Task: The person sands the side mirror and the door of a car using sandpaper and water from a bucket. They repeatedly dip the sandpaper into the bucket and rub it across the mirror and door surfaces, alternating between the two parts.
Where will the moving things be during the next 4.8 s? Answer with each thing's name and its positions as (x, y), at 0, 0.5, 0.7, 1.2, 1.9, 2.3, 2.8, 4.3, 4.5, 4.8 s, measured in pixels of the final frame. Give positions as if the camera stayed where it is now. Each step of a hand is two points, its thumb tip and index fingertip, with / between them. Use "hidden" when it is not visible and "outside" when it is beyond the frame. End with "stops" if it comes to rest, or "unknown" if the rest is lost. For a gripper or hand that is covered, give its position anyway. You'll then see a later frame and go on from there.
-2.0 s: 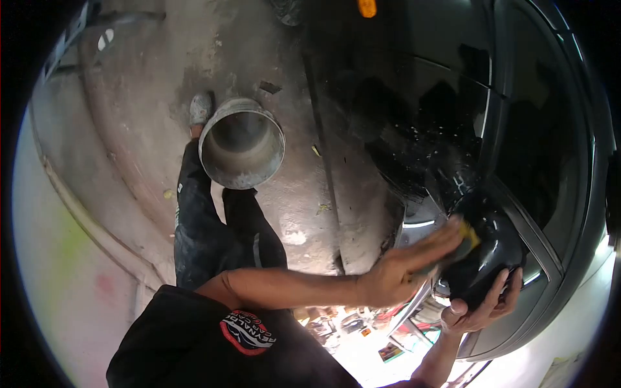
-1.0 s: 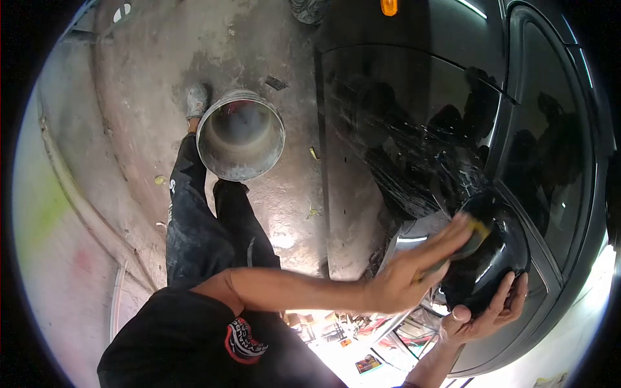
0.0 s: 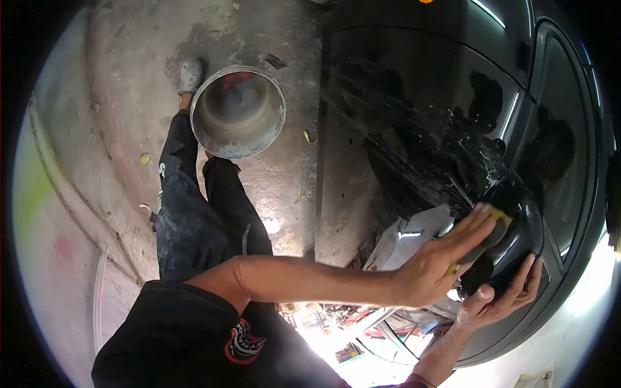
folded gray and yellow sandpaper: (490, 234) (483, 249) (518, 191) (478, 152) (413, 69) (405, 240) (356, 324) (529, 358) (548, 356) hidden
left hand: (459, 267)/(486, 221) (465, 267)/(494, 230) (507, 213)/(521, 178) (479, 156)/(483, 148) (415, 61)/(424, 64) (386, 247)/(427, 227) (422, 378)/(461, 363) (565, 277)/(572, 252) (566, 286)/(566, 255) (555, 276)/(555, 225)
right hand: (487, 295)/(532, 255) (486, 295)/(532, 255) (493, 295)/(531, 256) (493, 256)/(539, 230) (406, 291)/(429, 270) (389, 315)/(423, 295) (356, 323)/(367, 313) (533, 356)/(524, 341) (552, 348)/(545, 331) (571, 328)/(585, 313)

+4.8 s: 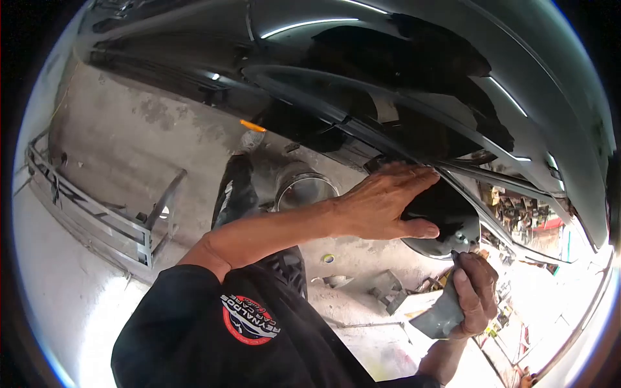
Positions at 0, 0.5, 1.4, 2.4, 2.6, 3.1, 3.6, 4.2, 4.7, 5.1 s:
folded gray and yellow sandpaper: (442, 312) (437, 238) (440, 198) (402, 203) (382, 199) (407, 226) (407, 222) (399, 227) (408, 300) (386, 311)
left hand: (428, 233)/(433, 174) (379, 236)/(407, 201) (324, 189)/(341, 179) (331, 189)/(348, 181) (334, 190)/(350, 183) (351, 195)/(371, 185) (381, 201)/(405, 185) (378, 230)/(406, 210) (444, 241)/(469, 218) (418, 252)/(446, 240)
right hand: (444, 282)/(454, 270) (456, 227)/(448, 198) (466, 208)/(462, 186) (436, 202)/(427, 175) (417, 205)/(415, 177) (444, 231)/(441, 198) (435, 232)/(440, 205) (400, 239)/(434, 213) (405, 299)/(415, 289) (380, 310)/(397, 301)

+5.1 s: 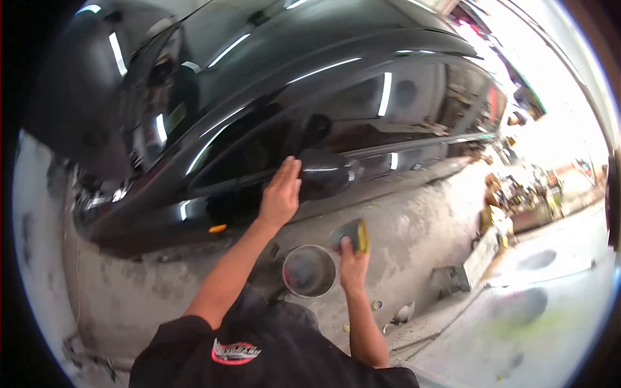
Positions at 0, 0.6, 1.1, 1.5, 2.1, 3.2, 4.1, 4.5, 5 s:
folded gray and yellow sandpaper: (352, 238) (316, 160) (314, 149) (323, 144) (318, 145) (359, 289) (361, 297) (358, 297) (351, 282)
left hand: (300, 180)/(300, 161) (278, 198)/(281, 176) (274, 194)/(281, 172) (273, 196)/(280, 174) (277, 203)/(284, 179) (293, 191)/(292, 173) (296, 172)/(296, 164) (297, 166)/(300, 164) (281, 186)/(285, 179)
right hand: (344, 239)/(353, 226) (299, 162)/(313, 164) (299, 140)/(311, 151) (310, 142)/(320, 155) (313, 155)/(322, 153) (354, 287)/(352, 291) (355, 296)/(353, 300) (351, 296)/(350, 301) (347, 281)/(346, 286)

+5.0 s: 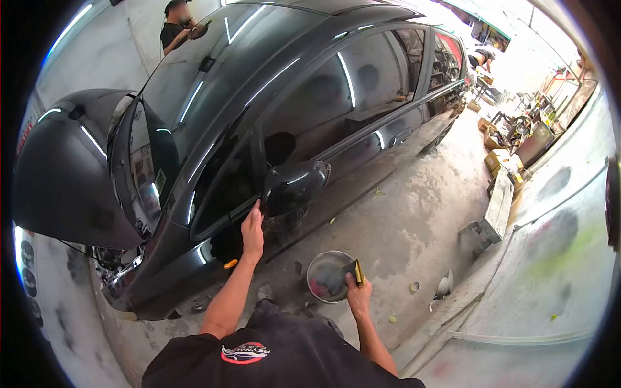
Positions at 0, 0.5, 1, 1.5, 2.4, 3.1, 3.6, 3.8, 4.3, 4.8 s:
folded gray and yellow sandpaper: (354, 273) (352, 272) (342, 277) (345, 248) (314, 246) (325, 236) (327, 226) (324, 209) (326, 189) (325, 185)
left hand: (254, 208)/(260, 201) (249, 208)/(258, 202) (267, 204)/(263, 189) (283, 216)/(283, 194) (302, 203)/(312, 184) (332, 179)/(333, 169) (317, 190)/(321, 172) (314, 191)/(315, 164) stops
right hand: (349, 274)/(351, 278) (344, 275)/(345, 280) (336, 276)/(338, 279) (339, 246)/(335, 250) (313, 244)/(311, 243) (325, 235)/(323, 229) (326, 225)/(329, 216) (322, 208)/(335, 196) (322, 194)/(335, 177) (325, 189)/(332, 173)

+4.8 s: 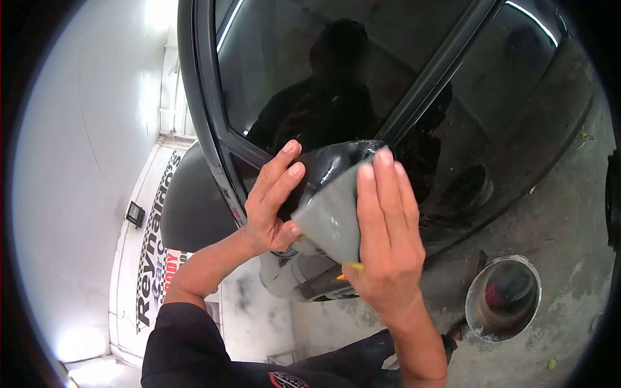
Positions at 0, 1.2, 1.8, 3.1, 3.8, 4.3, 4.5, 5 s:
folded gray and yellow sandpaper: (335, 215) (376, 250) (423, 248) (372, 272) (385, 265) (368, 269) (371, 258) (387, 259)
left hand: (303, 226)/(299, 162) (302, 230)/(293, 159) (296, 227)/(270, 152) (265, 221)/(247, 149) unknown
right hand: (354, 221)/(367, 168) (334, 267)/(389, 203) (410, 253)/(420, 225) (363, 272)/(371, 242) (368, 277)/(383, 232) (356, 291)/(366, 234) (352, 284)/(377, 223) (382, 294)/(378, 221)

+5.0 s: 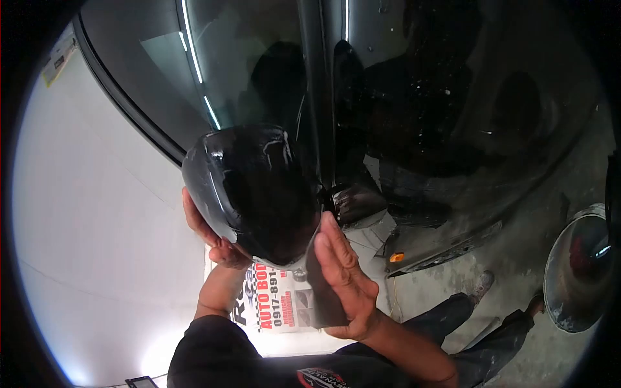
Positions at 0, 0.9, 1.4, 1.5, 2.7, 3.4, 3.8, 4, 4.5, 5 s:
folded gray and yellow sandpaper: (325, 286) (313, 266) (370, 214) (409, 216) (380, 249) (354, 264) (358, 258) (357, 260) (362, 259) (365, 255)
right hand: (307, 338)/(315, 227) (311, 279)/(296, 189) (340, 229)/(327, 137) (374, 242)/(366, 153) (344, 238)/(373, 226) (330, 250)/(344, 240) (333, 243)/(346, 234) (332, 245)/(346, 234) (337, 246)/(353, 236) (330, 240)/(366, 226)

